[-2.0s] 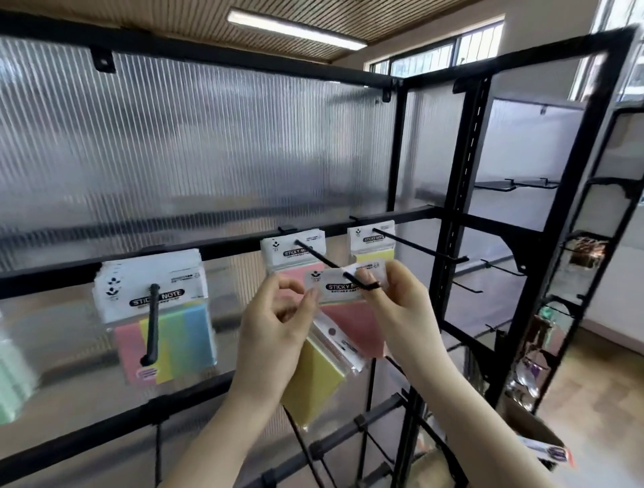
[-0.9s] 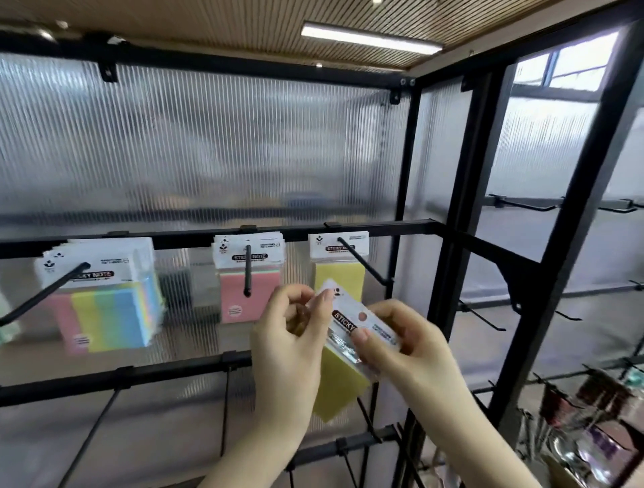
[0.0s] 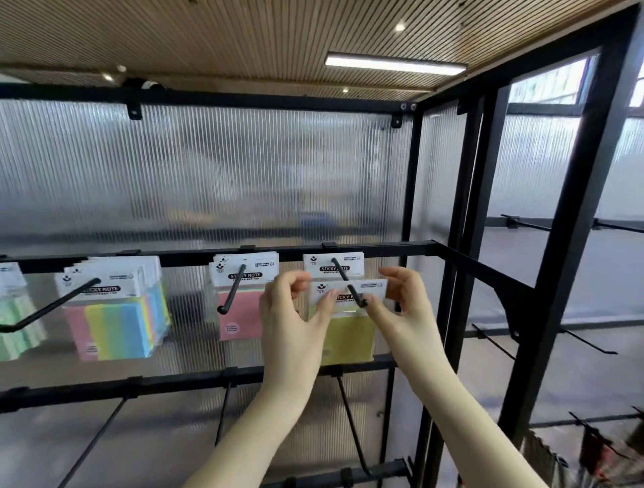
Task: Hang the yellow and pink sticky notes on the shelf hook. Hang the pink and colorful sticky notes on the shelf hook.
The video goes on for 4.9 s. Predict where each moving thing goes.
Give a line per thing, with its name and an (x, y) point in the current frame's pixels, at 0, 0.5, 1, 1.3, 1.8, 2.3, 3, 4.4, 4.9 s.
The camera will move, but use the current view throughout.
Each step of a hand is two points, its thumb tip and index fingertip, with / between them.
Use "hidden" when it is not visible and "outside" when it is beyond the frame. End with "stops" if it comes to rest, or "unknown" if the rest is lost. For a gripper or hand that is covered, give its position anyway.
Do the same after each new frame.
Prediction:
yellow sticky note pack: (347, 324) (339, 299) (339, 308) stops
left hand: (337, 293)/(313, 279) (318, 292)/(300, 291) (275, 368)/(271, 380) (135, 414)/(135, 430) outside unknown
right hand: (361, 293)/(377, 270) (357, 305)/(366, 299) (336, 375)/(327, 372) (205, 399)/(189, 403) outside unknown

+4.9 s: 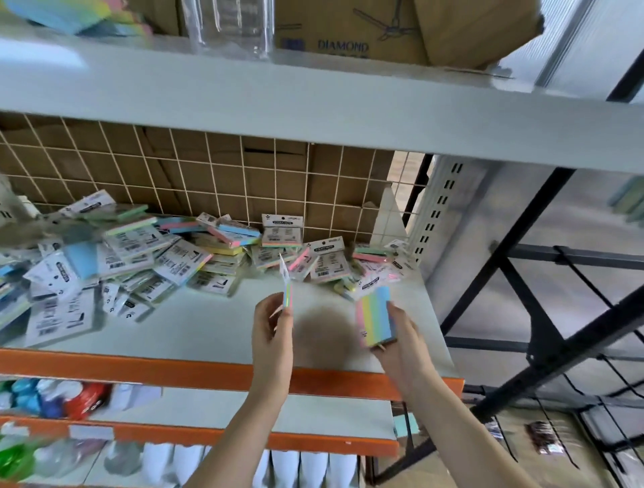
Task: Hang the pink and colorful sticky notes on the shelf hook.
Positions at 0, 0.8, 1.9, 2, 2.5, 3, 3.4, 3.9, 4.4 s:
pink sticky note pack: (286, 287) (523, 386) outside outside outside outside outside outside outside
rainbow striped sticky note pack: (374, 312) (584, 401) outside outside outside outside outside outside outside
left hand: (285, 308)/(288, 295) (524, 377)/(532, 372) outside outside outside outside outside outside outside
right hand: (384, 304)/(373, 303) (611, 403)/(600, 387) outside outside outside outside outside outside outside

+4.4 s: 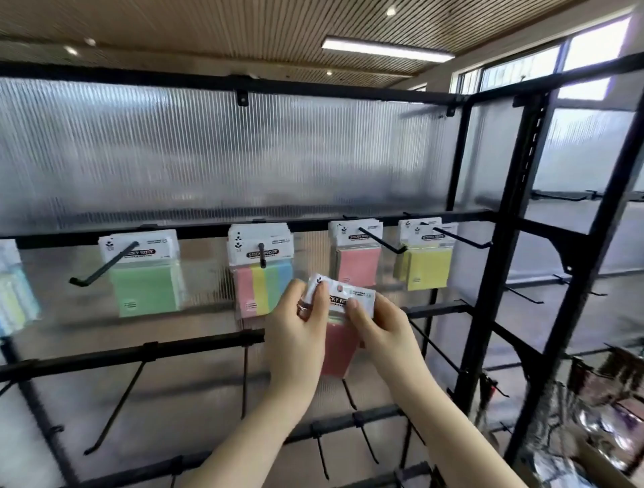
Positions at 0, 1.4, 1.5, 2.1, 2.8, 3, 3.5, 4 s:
pink sticky note pack: (339, 327) (399, 287) (396, 285) (363, 259) (362, 263) (362, 263) hidden hidden
left hand: (325, 280)/(316, 311) (389, 249)/(388, 274) (388, 248)/(386, 272) (346, 247)/(334, 247) (306, 340)/(310, 341) (239, 372)/(245, 374) outside outside
right hand: (347, 298)/(338, 305) (415, 250)/(408, 263) (408, 248)/(407, 268) (376, 252)/(386, 237) (344, 337)/(343, 345) (281, 348)/(278, 353) outside outside

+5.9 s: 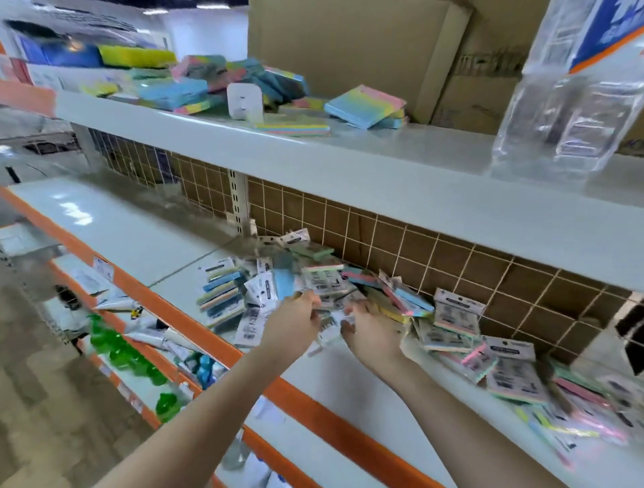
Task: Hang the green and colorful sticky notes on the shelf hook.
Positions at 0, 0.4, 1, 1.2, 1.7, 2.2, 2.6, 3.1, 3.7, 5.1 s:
green sticky note pack: (345, 303) (327, 287) (318, 300) (319, 292) (432, 342) (606, 487) outside outside hidden hidden
rainbow striped sticky note pack: hidden (358, 310) (369, 333) (380, 340) (504, 421) outside outside outside hidden hidden
left hand: (312, 309)/(317, 301) (316, 300)/(325, 279) (310, 329)/(315, 316) (308, 297)/(306, 300) (420, 367)/(419, 333) (612, 466)/(603, 475) outside outside unknown
right hand: (344, 318)/(350, 304) (348, 332)/(347, 305) (349, 341)/(354, 322) (392, 342)/(386, 339) (518, 399)/(500, 397) outside outside outside unknown

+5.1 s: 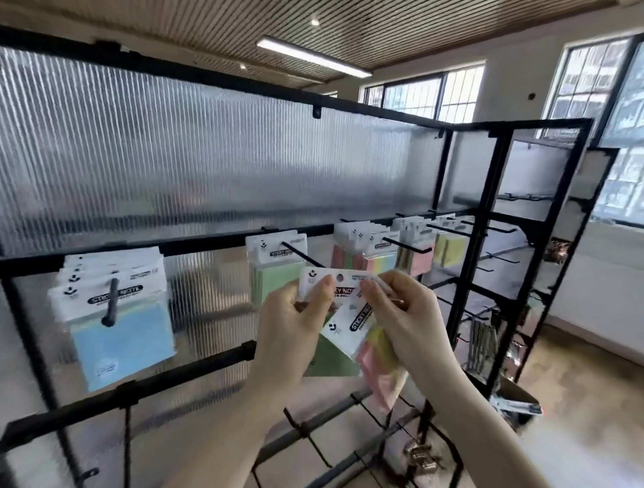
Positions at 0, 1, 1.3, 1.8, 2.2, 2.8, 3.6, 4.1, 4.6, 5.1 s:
green sticky note pack: (330, 327) (281, 278) stops
rainbow striped sticky note pack: (372, 350) (326, 300) (330, 297) (447, 281) (455, 277) (443, 277) (401, 264) (383, 266) (383, 266) hidden
left hand: (336, 276)/(339, 298) (282, 255)/(270, 253) (262, 254)/(250, 268) (336, 271)/(382, 293) (456, 264)/(443, 279) (433, 247)/(408, 270) (385, 259)/(362, 247) (361, 273)/(348, 280) (301, 369)/(293, 365) outside
right hand: (360, 281)/(363, 299) (304, 251)/(315, 255) (316, 246)/(318, 244) (448, 254)/(457, 249) (459, 244)/(460, 239) (430, 241)/(436, 239) (403, 249)/(409, 231) (391, 267)/(388, 265) (337, 351)/(327, 352) outside

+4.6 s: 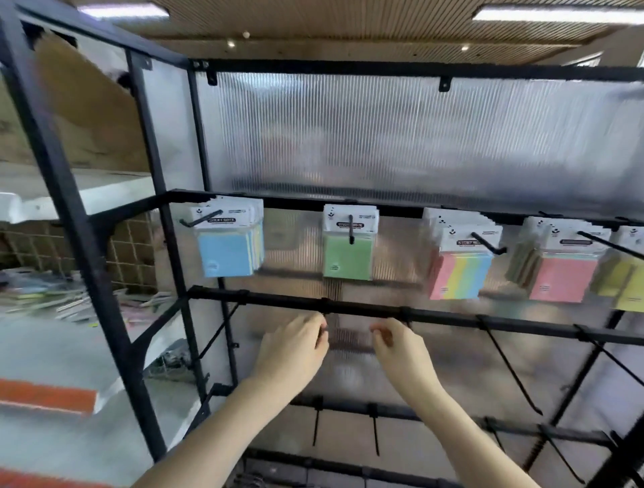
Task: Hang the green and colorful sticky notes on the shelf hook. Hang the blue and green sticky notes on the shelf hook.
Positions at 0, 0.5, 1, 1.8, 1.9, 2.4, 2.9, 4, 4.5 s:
left hand: (326, 325)/(325, 320) (73, 355)/(83, 344) outside outside outside outside outside outside outside
right hand: (376, 331)/(370, 329) (80, 350)/(81, 345) outside outside outside outside outside outside outside

